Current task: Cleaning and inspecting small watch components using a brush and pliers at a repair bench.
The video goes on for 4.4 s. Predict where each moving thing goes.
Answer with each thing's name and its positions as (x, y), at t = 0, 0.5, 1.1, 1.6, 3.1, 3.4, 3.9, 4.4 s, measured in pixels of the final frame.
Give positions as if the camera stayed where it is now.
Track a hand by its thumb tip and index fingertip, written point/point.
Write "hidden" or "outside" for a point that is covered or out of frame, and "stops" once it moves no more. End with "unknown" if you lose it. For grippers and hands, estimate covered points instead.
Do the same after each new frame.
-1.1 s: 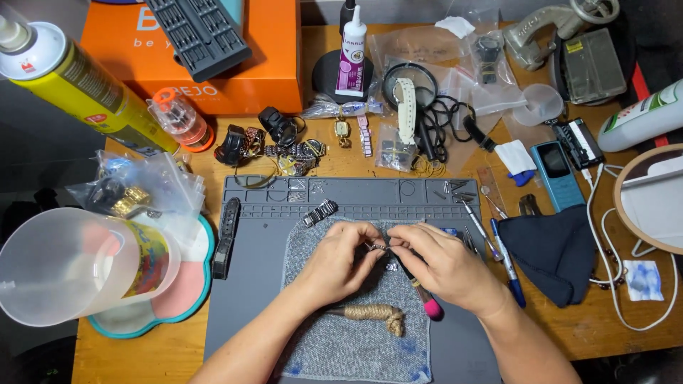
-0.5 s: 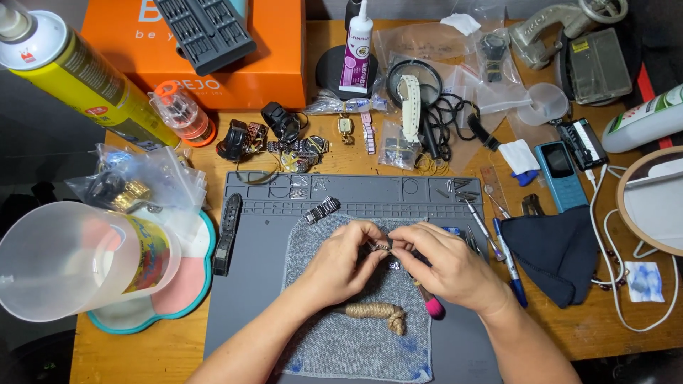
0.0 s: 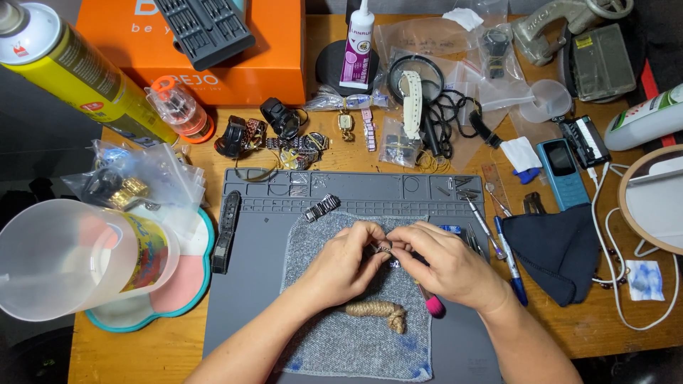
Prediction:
silver metal watch bracelet: (381, 246) (374, 246) (368, 233) (371, 235) (366, 232) (367, 233) (350, 229) (344, 219)
left hand: (383, 258)/(381, 239) (381, 254)/(369, 225) (375, 235)/(376, 223) (368, 228)/(372, 223) (373, 237)/(375, 227) (375, 238)/(375, 229) (362, 234)/(345, 209) (350, 227)/(332, 202)
right hand: (396, 249)/(386, 237) (394, 245)/(383, 242) (383, 245)/(377, 244) (380, 243)/(373, 245) (380, 241)/(376, 243) (383, 244)/(376, 237) (465, 207)/(461, 201) (419, 265)/(415, 257)

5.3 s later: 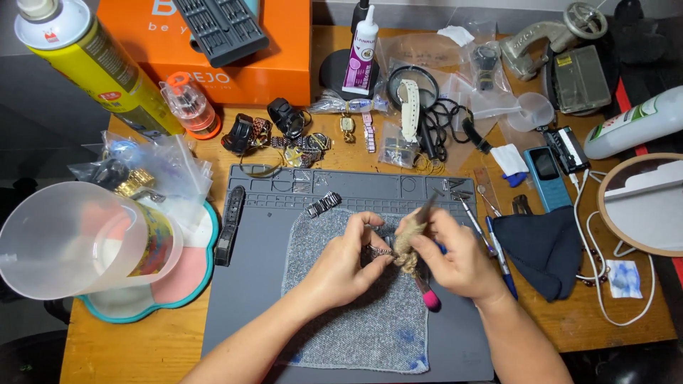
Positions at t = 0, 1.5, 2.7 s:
silver metal watch bracelet: (381, 252) (343, 208) (355, 184)
twine-wrapped pointed tool: (412, 228) (369, 313) (369, 313)
left hand: (383, 264)/(378, 225) (348, 210)/(341, 196) (354, 182)/(355, 178)
right hand: (412, 236)/(409, 223) (398, 251)/(399, 251) (371, 193)/(364, 187)

